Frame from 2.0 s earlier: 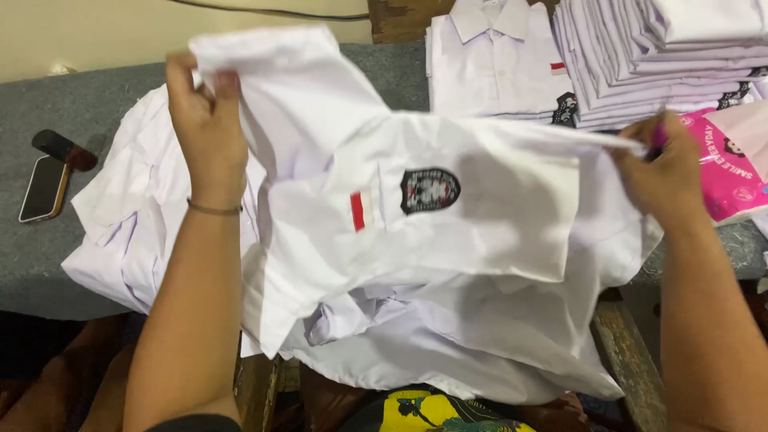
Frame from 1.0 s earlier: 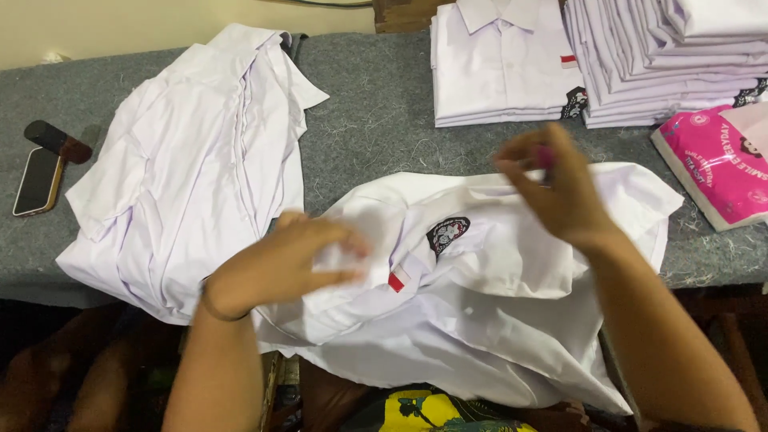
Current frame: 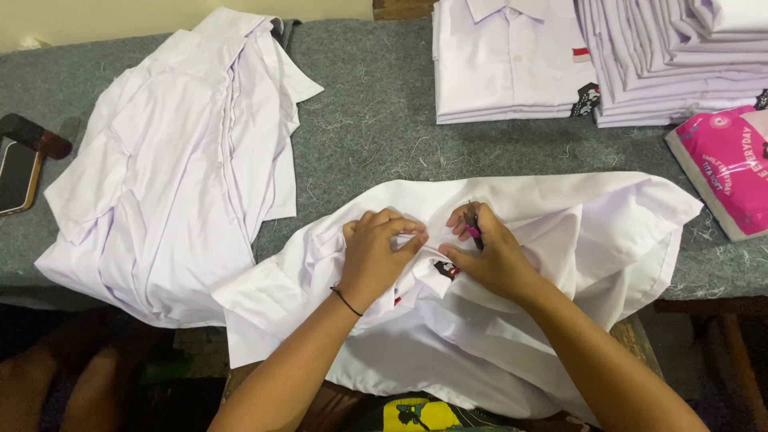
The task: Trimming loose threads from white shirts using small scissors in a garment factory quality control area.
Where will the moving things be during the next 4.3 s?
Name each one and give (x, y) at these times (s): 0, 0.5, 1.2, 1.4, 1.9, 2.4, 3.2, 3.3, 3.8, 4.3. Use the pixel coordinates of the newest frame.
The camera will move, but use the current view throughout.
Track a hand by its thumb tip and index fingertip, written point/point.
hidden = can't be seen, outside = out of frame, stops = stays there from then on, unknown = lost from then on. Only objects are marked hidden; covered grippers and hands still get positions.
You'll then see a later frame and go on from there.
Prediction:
small pink and black thread scissors: (473, 224) (472, 227) (456, 231) (450, 234) (441, 240) (441, 242) (515, 196) (514, 198) (528, 190) (551, 192)
left hand: (427, 240)/(420, 234) (411, 226)/(409, 230) (406, 222)/(404, 231) (408, 224)/(406, 231) (410, 225)/(406, 233) (410, 226)/(406, 235) (316, 177)/(315, 180) (309, 179)/(313, 177) (305, 191)/(312, 183) (310, 190)/(316, 178)
right hand: (441, 251)/(455, 226) (444, 247)/(456, 226) (450, 246)/(456, 221) (447, 243)/(447, 226) (438, 246)/(437, 231) (438, 248)/(439, 236) (506, 199)/(508, 188) (504, 199)/(507, 187) (518, 185)/(520, 178) (529, 178)/(535, 175)

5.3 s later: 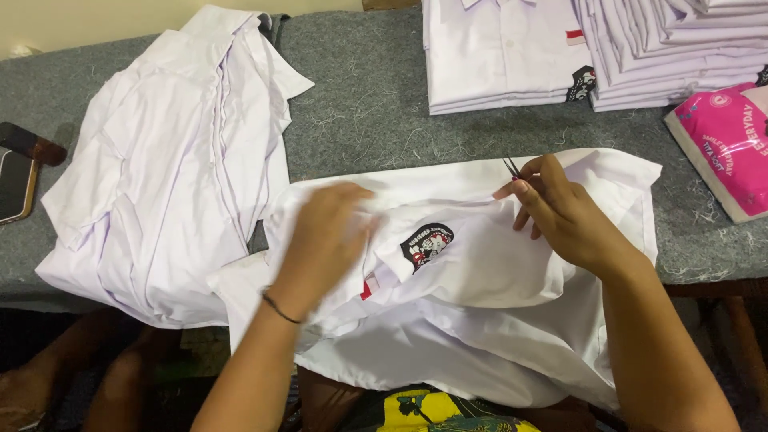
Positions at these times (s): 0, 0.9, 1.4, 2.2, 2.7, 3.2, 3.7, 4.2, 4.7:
small pink and black thread scissors: (516, 174) (512, 186) (494, 195) (496, 201) (497, 208) (499, 204) (498, 204) (499, 204) (520, 188)
left hand: (380, 217)/(378, 195) (391, 248)/(400, 252) (456, 243)/(443, 248) (454, 213)/(453, 211) (441, 201)/(442, 205) (372, 162)/(368, 132) (417, 208)/(418, 197) (383, 156)/(391, 160) (406, 226)/(409, 200)
right hand: (518, 185)/(524, 189) (512, 198)/(518, 199) (485, 203)/(487, 200) (487, 212)/(492, 202) (488, 218)/(485, 207) (493, 211)/(492, 202) (491, 210)/(490, 201) (492, 210)/(493, 202) (512, 194)/(509, 185)

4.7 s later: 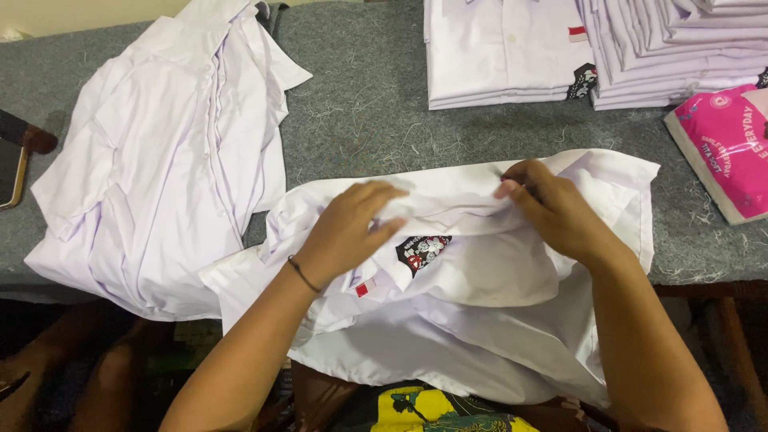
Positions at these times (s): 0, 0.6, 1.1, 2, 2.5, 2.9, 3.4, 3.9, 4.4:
white shirt with black crest and red flag patch: (446, 274) (443, 277) (442, 279) (431, 277) (426, 278) (425, 279) (444, 265) (436, 272) (432, 263)
small pink and black thread scissors: (518, 185) (603, 167) (618, 166) (716, 135) outside (685, 147) (592, 157) (518, 166) (453, 173)
left hand: (402, 221)/(406, 195) (347, 243)/(352, 217) (325, 233)/(322, 221) (256, 200)/(258, 196) (220, 188)/(231, 196) (240, 209)/(251, 209) (291, 207)/(293, 187) (361, 218)/(366, 195) (353, 215)/(358, 205)
right hand: (510, 191)/(508, 181) (570, 177)/(578, 148) (596, 161)/(614, 180) (638, 153)/(687, 153) (735, 134)/(750, 121) (677, 152)/(738, 150) (718, 111)/(721, 114) (475, 181)/(484, 168) (423, 191)/(442, 189)

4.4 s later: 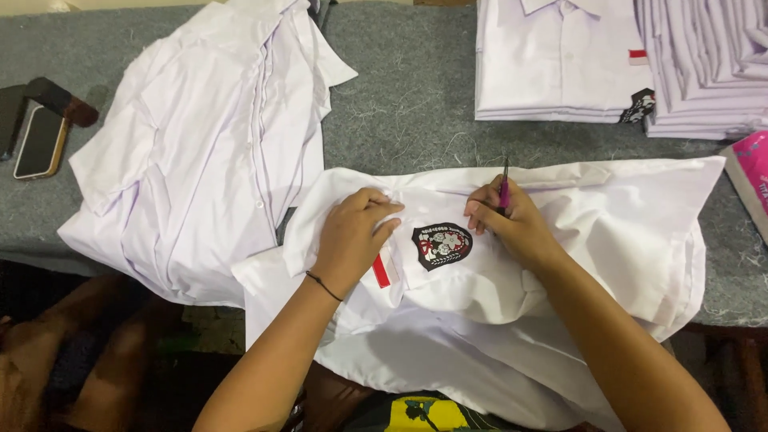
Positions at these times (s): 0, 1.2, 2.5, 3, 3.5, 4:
small pink and black thread scissors: (504, 190) (503, 196) (480, 212) (514, 237) (509, 237) (508, 233)
left hand: (396, 222)/(401, 211) (391, 167)/(395, 151) (391, 200)/(406, 199) (445, 234)/(445, 233) (451, 237)/(449, 237) (453, 240)/(451, 240)
right hand: (470, 204)/(491, 205) (471, 209)/(493, 210) (433, 233)/(464, 221) (464, 246)/(494, 246) (459, 239)/(493, 244) (467, 237)/(493, 240)

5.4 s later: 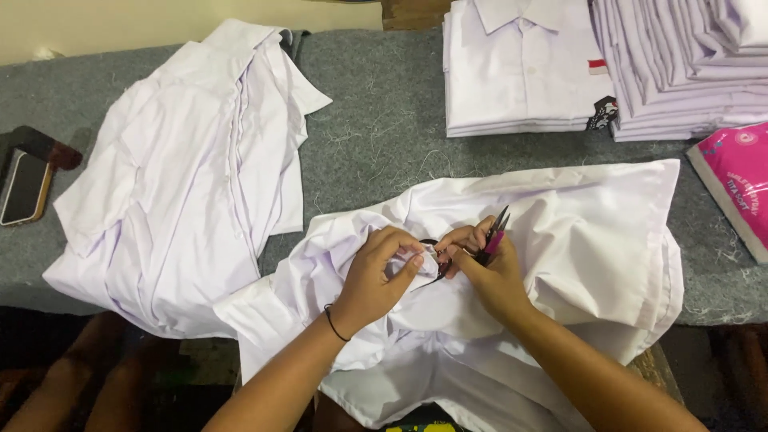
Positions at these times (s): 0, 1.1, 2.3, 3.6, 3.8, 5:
white shirt with black crest and red flag patch: (456, 294) (454, 314) (458, 308) (456, 297) stops
small pink and black thread scissors: (494, 235) (499, 244) (521, 234) (512, 225) (513, 223) (539, 199)
left hand: (421, 256)/(421, 252) (385, 258)/(397, 250) (357, 229)/(367, 229) (385, 237)/(386, 234) (326, 202)/(341, 209) (270, 175)/(270, 165)
right hand: (449, 248)/(477, 244) (451, 252)/(482, 252) (472, 246)/(508, 242) (468, 237)/(493, 233) (468, 235)/(494, 231) (484, 206)/(518, 207)

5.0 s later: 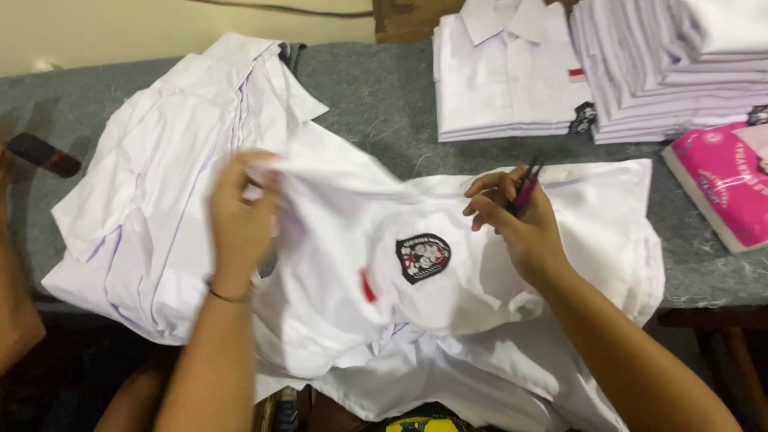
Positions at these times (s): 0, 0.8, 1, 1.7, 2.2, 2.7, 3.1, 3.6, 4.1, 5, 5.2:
small pink and black thread scissors: (526, 190) (498, 204) (505, 203) (506, 202) (503, 203) (504, 205) (502, 204) (484, 183) (441, 157) (429, 140) (403, 131)
left hand: (275, 171)/(275, 162) (444, 245)/(440, 220) (444, 240)/(439, 226) (399, 160)/(396, 143) (439, 268)/(424, 247) (408, 204)/(420, 208) (397, 181)/(400, 149) (408, 261)/(409, 233) (330, 259)/(332, 232) (302, 234)/(266, 206) (300, 229)/(265, 205)
right hand: (476, 198)/(507, 198) (471, 220)/(486, 214) (476, 218)/(492, 213) (476, 216)/(493, 212) (475, 217)/(493, 213) (474, 217)/(491, 214) (472, 217)/(487, 212) (469, 192)/(483, 191) (456, 161)/(450, 144) (439, 155)/(447, 144) (417, 140)/(420, 134)

